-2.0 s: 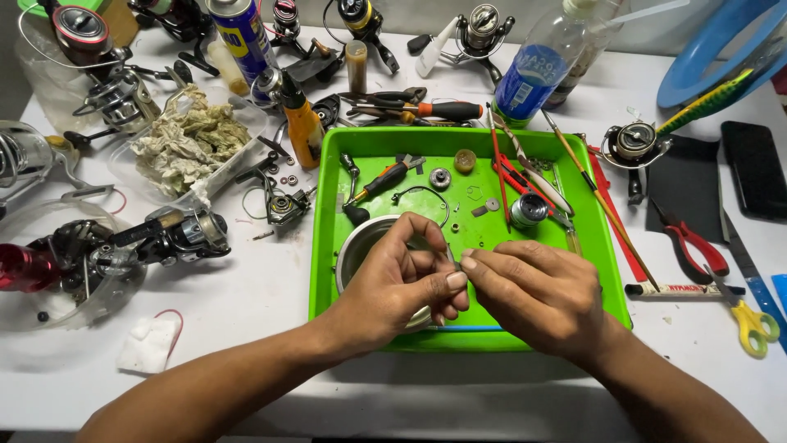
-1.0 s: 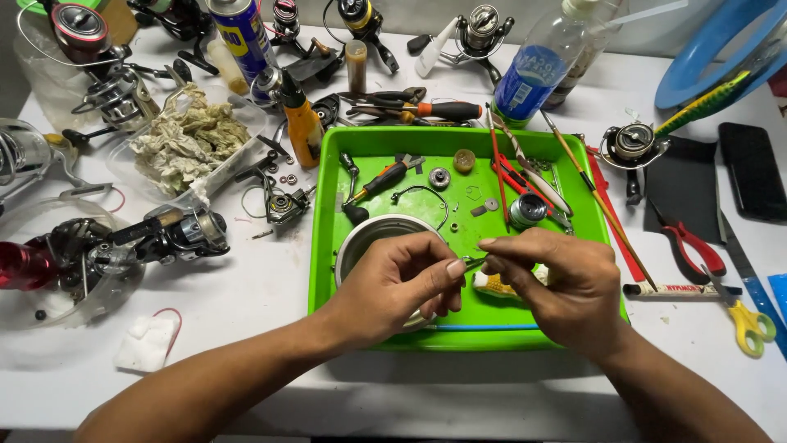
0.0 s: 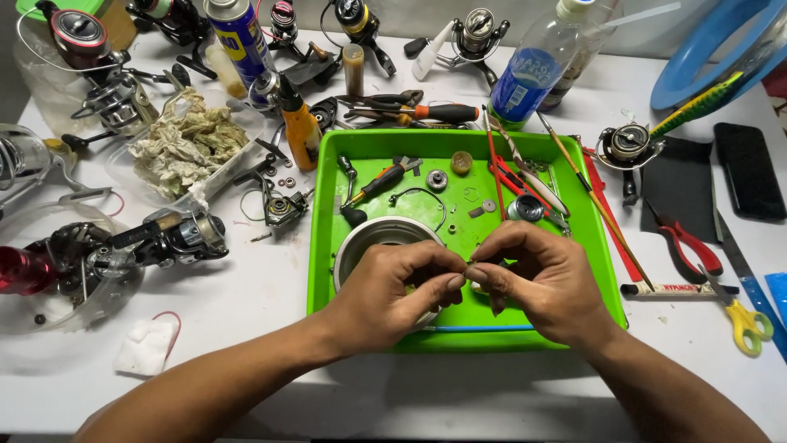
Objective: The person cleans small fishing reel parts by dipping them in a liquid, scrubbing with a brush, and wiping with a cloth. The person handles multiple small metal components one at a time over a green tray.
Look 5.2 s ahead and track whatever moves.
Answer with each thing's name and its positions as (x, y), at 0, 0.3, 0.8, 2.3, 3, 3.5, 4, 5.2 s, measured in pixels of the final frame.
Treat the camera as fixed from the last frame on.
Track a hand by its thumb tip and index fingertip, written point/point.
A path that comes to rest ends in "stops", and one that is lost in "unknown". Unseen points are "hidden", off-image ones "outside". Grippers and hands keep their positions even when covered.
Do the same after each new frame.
small dark piece of sandpaper: (471, 268) (468, 273) (476, 260) hidden hidden hidden (452, 298) (485, 266)
left hand: (459, 276)/(470, 269) (459, 277)/(470, 268) (449, 263)/(457, 254) (448, 290)/(467, 301) (457, 286)/(468, 289) (457, 290)/(469, 299) (453, 288)/(471, 293) (454, 276)/(470, 271)
right hand: (476, 275)/(475, 260) (471, 277)/(470, 265) (488, 265)/(480, 256) (468, 306)/(473, 296) (466, 305)/(467, 289) (464, 305)/(471, 299) (461, 300)/(468, 295) (495, 267)/(492, 259)

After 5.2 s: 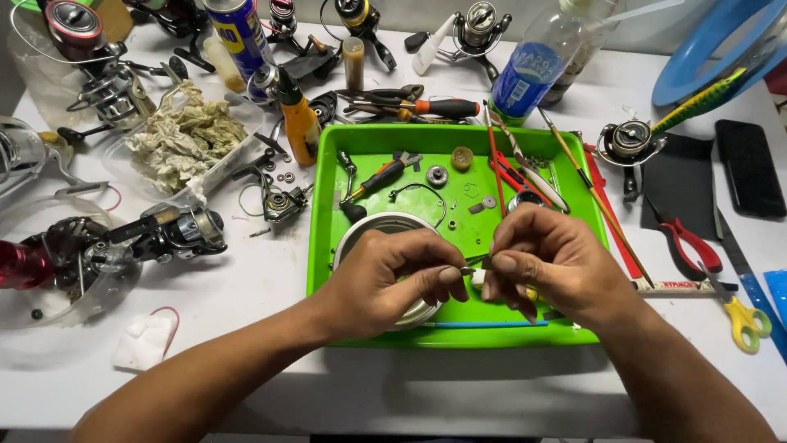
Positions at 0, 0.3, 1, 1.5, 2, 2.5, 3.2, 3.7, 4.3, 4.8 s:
small bent metal wire spring: (469, 271) (461, 275) (463, 272) (460, 269) (462, 263) (455, 263) (457, 262) (460, 262) hidden hidden
small dark piece of sandpaper: (486, 262) (457, 277) (464, 277) (458, 264) (475, 255) (453, 260) (460, 260) (461, 257) (450, 257) (452, 262)
left hand: (455, 272)/(471, 267) (455, 275)/(469, 272) (456, 273)/(466, 277) (457, 271)/(464, 280) (449, 262)/(459, 270) (453, 265)/(461, 272) (453, 267)/(461, 274) (455, 269)/(458, 275) (451, 274)/(459, 288) (454, 279)/(460, 295)
right hand: (496, 262)/(493, 255) (468, 277)/(472, 280) (472, 272)/(473, 285) (468, 267)/(466, 280) (487, 253)/(480, 258) (463, 264)/(460, 265) (465, 263)/(464, 271) (467, 259)/(461, 262) (461, 263)/(458, 269) (462, 265)/(464, 281)

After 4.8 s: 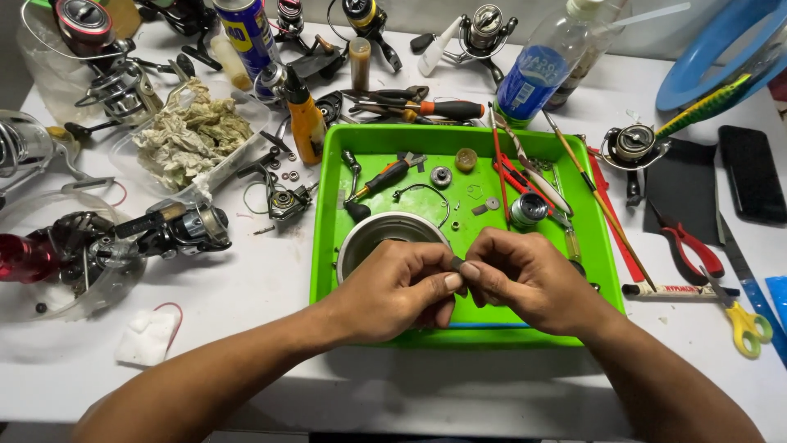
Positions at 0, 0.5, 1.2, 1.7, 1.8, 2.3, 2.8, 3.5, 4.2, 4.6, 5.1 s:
small bent metal wire spring: hidden hidden (469, 273) (471, 274) (472, 275) (473, 280) (472, 280) (475, 285) (477, 290) (478, 291) (474, 276)
small dark piece of sandpaper: (456, 263) (462, 265) (483, 269) (467, 281) (468, 283) (470, 287) (473, 280) (469, 297) (475, 302) (482, 283) (488, 267)
left hand: (459, 280)/(465, 296) (459, 279)/(466, 293) (458, 273)/(471, 282) (454, 276)/(470, 286) (454, 277)/(470, 288) (453, 276)/(473, 287) (455, 278)/(476, 286) (459, 280)/(477, 294) (456, 288)/(483, 303) (457, 286)/(481, 297) (458, 281)/(473, 275)
right hand: (467, 266)/(468, 282) (471, 268)/(470, 282) (493, 270)/(483, 264) (477, 282)/(471, 268) (479, 284)/(473, 267) (483, 287)/(472, 270) (486, 285)/(476, 275) (481, 298)/(479, 287) (481, 307)/(483, 298) (488, 283)/(487, 273) (496, 274)/(493, 263)

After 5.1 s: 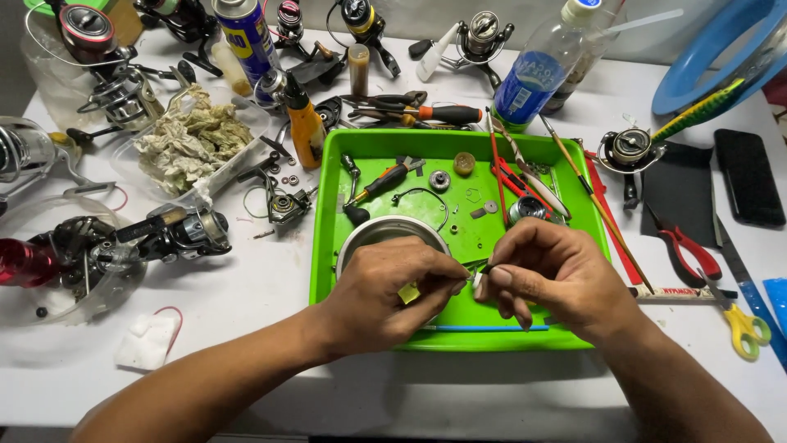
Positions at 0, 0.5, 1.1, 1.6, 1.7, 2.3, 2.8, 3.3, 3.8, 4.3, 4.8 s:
small bent metal wire spring: (471, 278) hidden hidden hidden hidden (462, 304) (459, 305) (459, 300) stops
small dark piece of sandpaper: (486, 269) (465, 268) (477, 263) (467, 288) (469, 291) hidden hidden hidden (483, 283) hidden hidden
left hand: (456, 283)/(470, 277) (454, 280)/(471, 275) (446, 267)/(467, 269) (454, 282)/(467, 285) (453, 285)/(466, 287) (455, 303)/(457, 298) (455, 290)/(457, 295) (457, 299)/(457, 303) (450, 284)/(451, 290) (453, 290)/(451, 300) (454, 288)/(452, 298)
right hand: (494, 276)/(490, 265) (470, 277)/(466, 281) (493, 269)/(484, 262) (475, 293)/(470, 295) (477, 293)/(474, 299) (464, 307)/(465, 316) (465, 308)/(464, 317) (460, 314)/(465, 323) (490, 271)/(491, 291) (460, 288)/(468, 303) (462, 290)/(462, 299)

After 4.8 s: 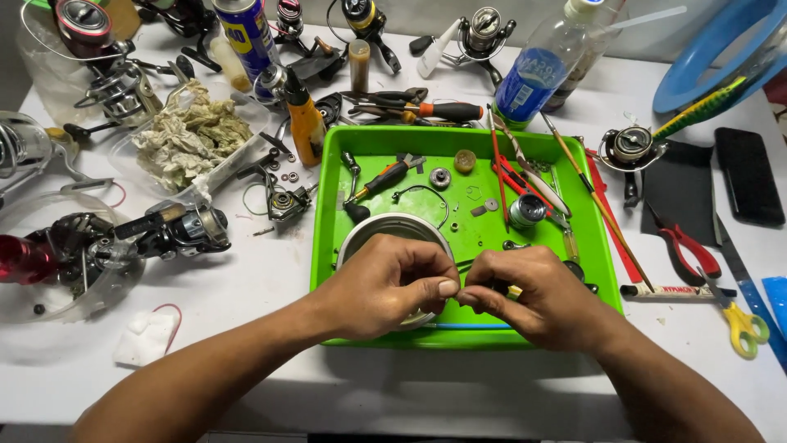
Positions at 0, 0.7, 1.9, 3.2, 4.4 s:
small bent metal wire spring: (457, 295) hidden (464, 283) (465, 280) (459, 276)
small dark piece of sandpaper: hidden hidden (464, 288) (487, 252) (489, 258)
left hand: (456, 286)/(454, 296) (457, 286)/(456, 294) (456, 278)/(457, 276) (451, 269)/(454, 267) (463, 280)/(425, 310)
right hand: (464, 288)/(464, 297) (459, 290)/(460, 295) (470, 293)/(470, 283) (496, 252)/(493, 244) (498, 258)/(504, 276)

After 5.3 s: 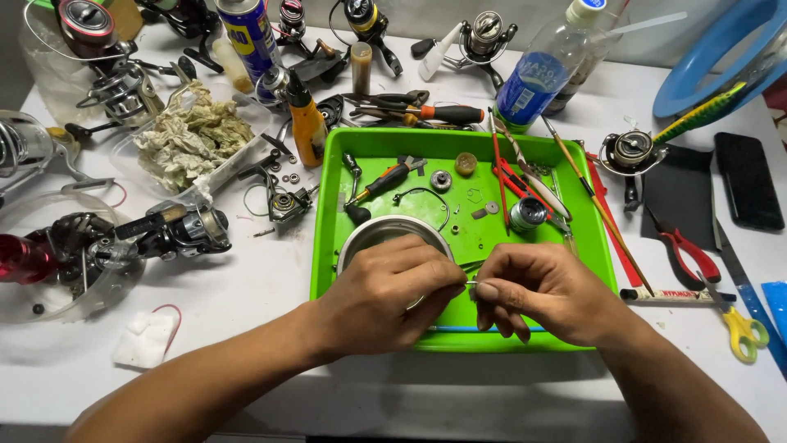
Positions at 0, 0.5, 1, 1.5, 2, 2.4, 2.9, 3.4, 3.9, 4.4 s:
small bent metal wire spring: (471, 283) (471, 293) (473, 295) hidden hidden hidden hidden hidden hidden (481, 323)
small dark piece of sandpaper: (473, 292) (472, 302) (472, 306) (477, 324) (479, 334) (476, 337) (477, 338) (480, 337) hidden hidden
left hand: (454, 279)/(467, 280) (456, 289)/(471, 293) (464, 286)/(481, 290) (470, 309)/(478, 306) (471, 313)/(477, 311) (472, 313)/(476, 308) (472, 314)/(477, 308) (472, 315)/(477, 311) (471, 317)/(479, 315) (472, 323)/(479, 321)
right hand: (481, 290)/(477, 303) (478, 299)/(476, 311) (477, 300)/(481, 314) (476, 318)/(491, 316) (473, 328)/(489, 322) (469, 335)/(489, 318) (470, 336)/(491, 312) (478, 336)/(491, 308) (485, 335)/(487, 302) (490, 334)/(485, 298)

